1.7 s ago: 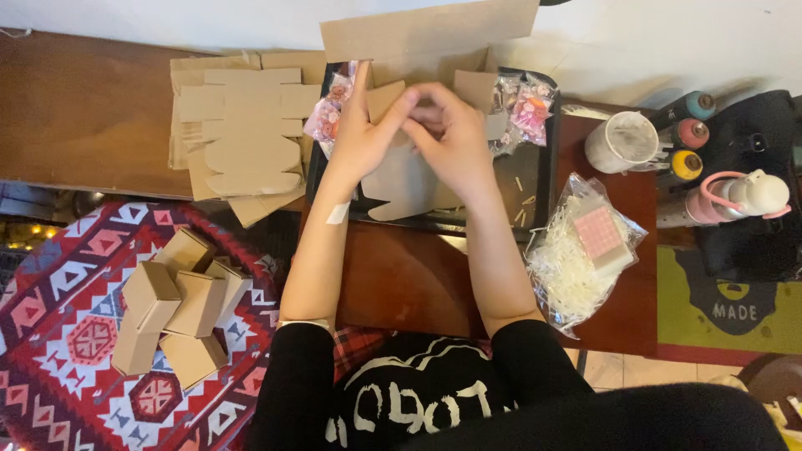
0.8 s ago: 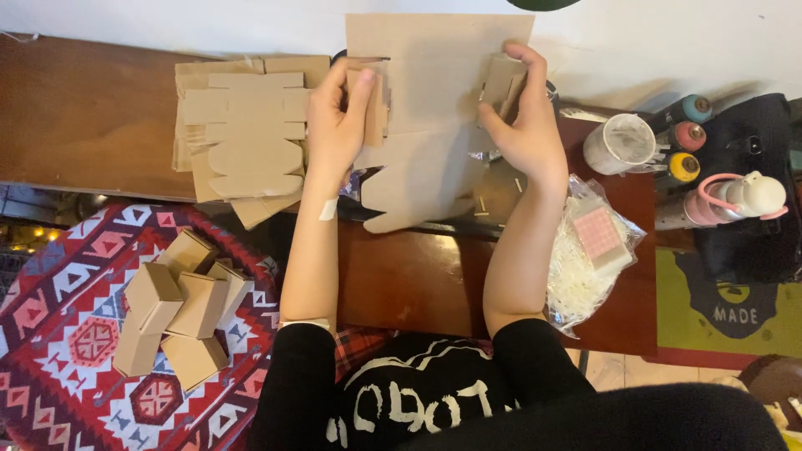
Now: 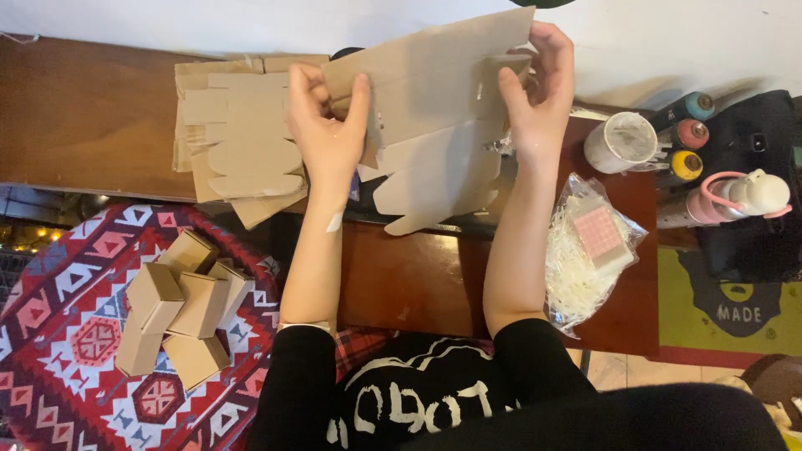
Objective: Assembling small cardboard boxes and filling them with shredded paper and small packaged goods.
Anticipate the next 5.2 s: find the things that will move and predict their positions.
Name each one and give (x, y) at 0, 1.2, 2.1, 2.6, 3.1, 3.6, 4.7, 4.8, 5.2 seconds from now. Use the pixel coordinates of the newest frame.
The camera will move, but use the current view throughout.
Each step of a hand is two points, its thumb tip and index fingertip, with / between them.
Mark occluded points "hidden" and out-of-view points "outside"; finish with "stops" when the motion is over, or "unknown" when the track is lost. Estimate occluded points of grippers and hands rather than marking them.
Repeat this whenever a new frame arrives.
brown cardboard mailer box: (429, 113) (415, 171) (439, 189) (418, 184) (402, 110) (432, 154) (404, 103) (402, 104) (407, 131)
left hand: (362, 77)/(330, 89) (403, 104)/(386, 96) (415, 166)/(415, 132) (384, 147)/(381, 131) (335, 127)/(334, 92) (398, 186)/(407, 103) (393, 173)/(392, 107) (386, 176)/(391, 116) (358, 197)/(385, 141)
right hand: (503, 73)/(530, 26) (450, 110)/(458, 101) (447, 138)/(450, 128) (416, 134)/(413, 111) (464, 109)/(491, 72) (460, 113)/(498, 65) (450, 87)/(467, 35) (451, 81)/(466, 37) (464, 83)/(493, 25)

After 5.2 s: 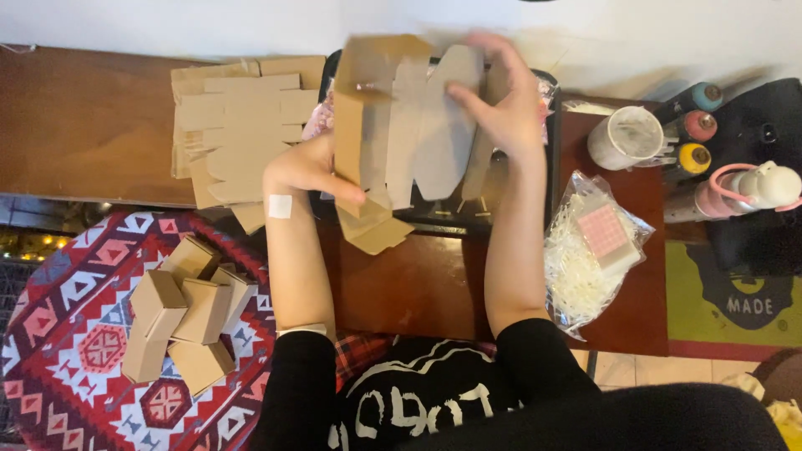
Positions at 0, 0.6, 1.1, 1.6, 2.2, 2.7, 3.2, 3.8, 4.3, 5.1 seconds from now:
brown cardboard mailer box: (403, 132) (382, 127) (386, 134) (358, 76) (364, 82) (387, 87) (402, 104) (373, 69) (385, 40) (428, 86)
left hand: (355, 199)/(382, 142) (310, 156)/(343, 108) (326, 152)/(352, 113) (265, 95)/(298, 73) (281, 96)/(309, 78) (300, 112)/(321, 78) (306, 99)/(318, 92) (269, 77)/(290, 75) (337, 72)/(323, 32) (366, 82)/(358, 44)
right hand: (459, 82)/(487, 24) (453, 103)/(484, 103) (427, 99)/(442, 87) (433, 138)/(457, 64) (419, 154)/(405, 111) (397, 163)/(400, 123) (503, 90)/(506, 74) (463, 105)/(474, 109) (495, 63)/(505, 31) (489, 52)/(468, 61)

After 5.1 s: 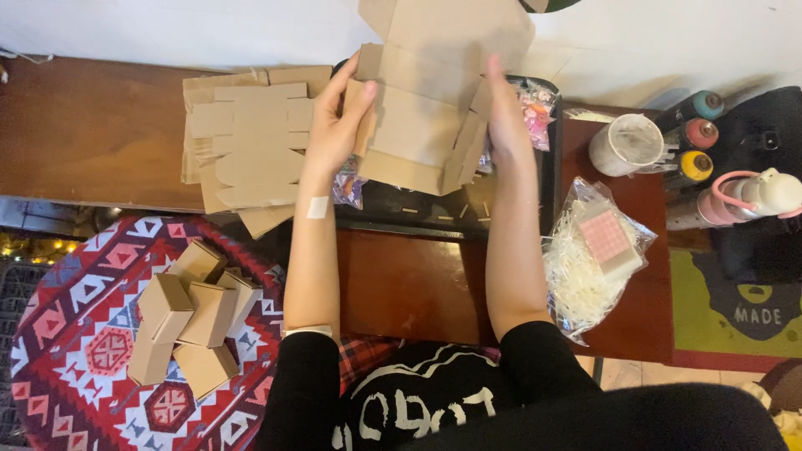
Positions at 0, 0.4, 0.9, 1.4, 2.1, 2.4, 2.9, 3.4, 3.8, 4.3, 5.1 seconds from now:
brown cardboard mailer box: (432, 94) (431, 93) (433, 102) (411, 86) (394, 88) (384, 87) (382, 88) (403, 72) (385, 74) (393, 86) (396, 81)
left hand: (373, 89)/(365, 53) (370, 83)/(374, 67) (377, 85)/(373, 93) (341, 75)/(346, 64) (335, 81)/(348, 75) (318, 75)/(334, 80) (315, 73)/(334, 69) (342, 81)/(342, 85) (331, 65)/(351, 82) (356, 74)/(343, 69) (378, 99)/(337, 57)
right hand: (492, 61)/(471, 70) (487, 81)/(468, 81) (466, 83)/(476, 72) (487, 91)/(477, 72) (446, 87)/(444, 59) (465, 170)/(443, 41) (436, 162)/(435, 88) (458, 109)/(468, 58) (430, 133)/(457, 41) (416, 149)/(434, 64) (415, 146)/(433, 61)

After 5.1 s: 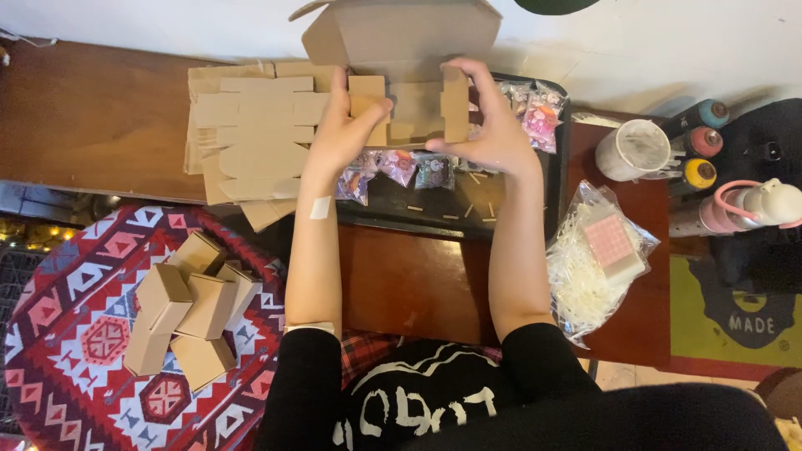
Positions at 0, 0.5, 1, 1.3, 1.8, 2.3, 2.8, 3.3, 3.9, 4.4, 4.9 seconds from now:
brown cardboard mailer box: (407, 85) (405, 79) (394, 92) (391, 92) (385, 96) (396, 89) (403, 91) (432, 112) (427, 112) (416, 89) (393, 129)
left hand: (389, 103)/(348, 58) (379, 91)/(354, 52) (360, 85)/(353, 75) (357, 91)/(345, 64) (350, 91)/(341, 54) (338, 77)/(335, 62) (353, 79)/(358, 74) (396, 103)/(398, 80) (403, 130)/(390, 117) (367, 71)/(351, 40) (342, 100)/(340, 92)
right hand: (425, 151)/(446, 67) (420, 149)/(452, 63) (407, 147)/(459, 50) (403, 144)/(453, 49) (398, 143)/(441, 57) (429, 155)/(456, 56) (488, 132)/(470, 61) (445, 110)/(433, 70) (453, 117)/(459, 94) (477, 65)/(467, 66) (461, 111)/(459, 100)

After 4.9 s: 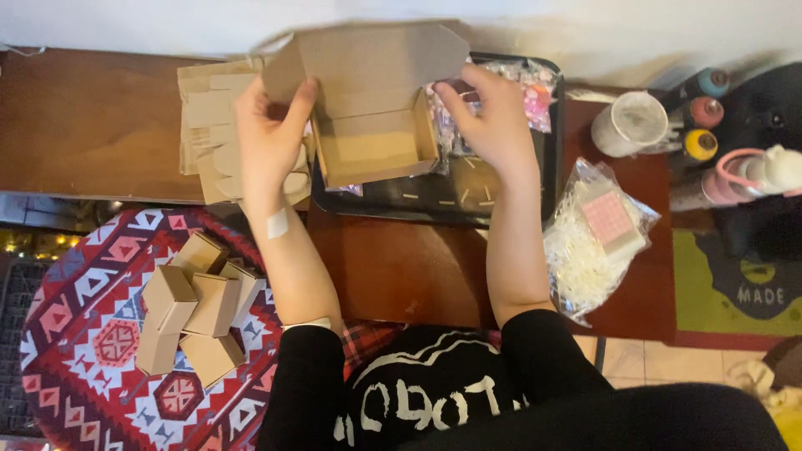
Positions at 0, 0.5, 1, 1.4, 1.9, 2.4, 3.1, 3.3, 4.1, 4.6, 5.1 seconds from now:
brown cardboard mailer box: (372, 113) (431, 218) stops
clear plastic bag of shredded paper: (597, 236) (597, 236) (597, 236) (625, 205) (626, 204) (620, 205) (607, 201) (603, 200) stops
bunch of white shredded paper: hidden hidden hidden hidden (529, 220) (536, 208) (482, 220) (447, 213) (461, 225) (458, 226) (431, 221)
left hand: (312, 86)/(310, 77) (394, 199)/(394, 185) (483, 262)/(475, 242) (529, 246)/(538, 217) (508, 224)/(514, 214) (523, 232)/(532, 213) (460, 221)/(465, 212) (415, 216)/(416, 206) (439, 239)/(455, 205) (445, 221)/(439, 210) (514, 227)/(501, 212)
right hand: (441, 89)/(439, 77) (560, 188)/(564, 157) (566, 243)/(577, 209) (570, 250)/(573, 214) (566, 249)/(572, 217) (558, 246)/(562, 223) (543, 236)/(554, 215) (547, 237)/(558, 214) (542, 240)/(544, 219) stops

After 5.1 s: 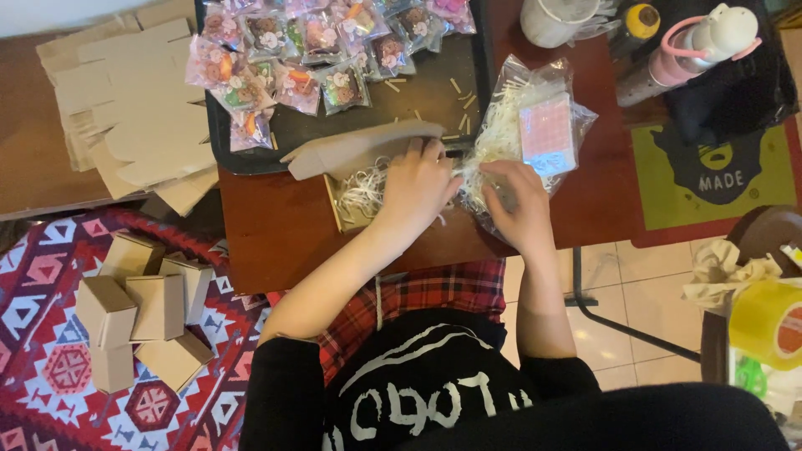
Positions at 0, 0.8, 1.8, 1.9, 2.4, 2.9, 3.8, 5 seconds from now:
clear plastic bag of shredded paper: (530, 138) (530, 139) (532, 140) (534, 140) (536, 137) (530, 141) (518, 151) (509, 162)
bunch of white shredded paper: (366, 189) (375, 192) (385, 187) (389, 187) (359, 184) (377, 184) (372, 193) (353, 196)
left hand: (457, 180)/(440, 164) (336, 186)/(334, 179) (347, 191)/(349, 181) (350, 193)/(349, 180) (444, 185)/(448, 179) (402, 176)/(406, 173) (317, 199)/(319, 186) (353, 227)/(353, 200)
right hand: (486, 188)/(486, 168) (483, 188)/(484, 174) (484, 189)/(484, 174) (485, 189)/(485, 174) (489, 190)/(487, 169) (464, 192)/(461, 165) (444, 209)/(447, 162) (363, 227)/(339, 218)

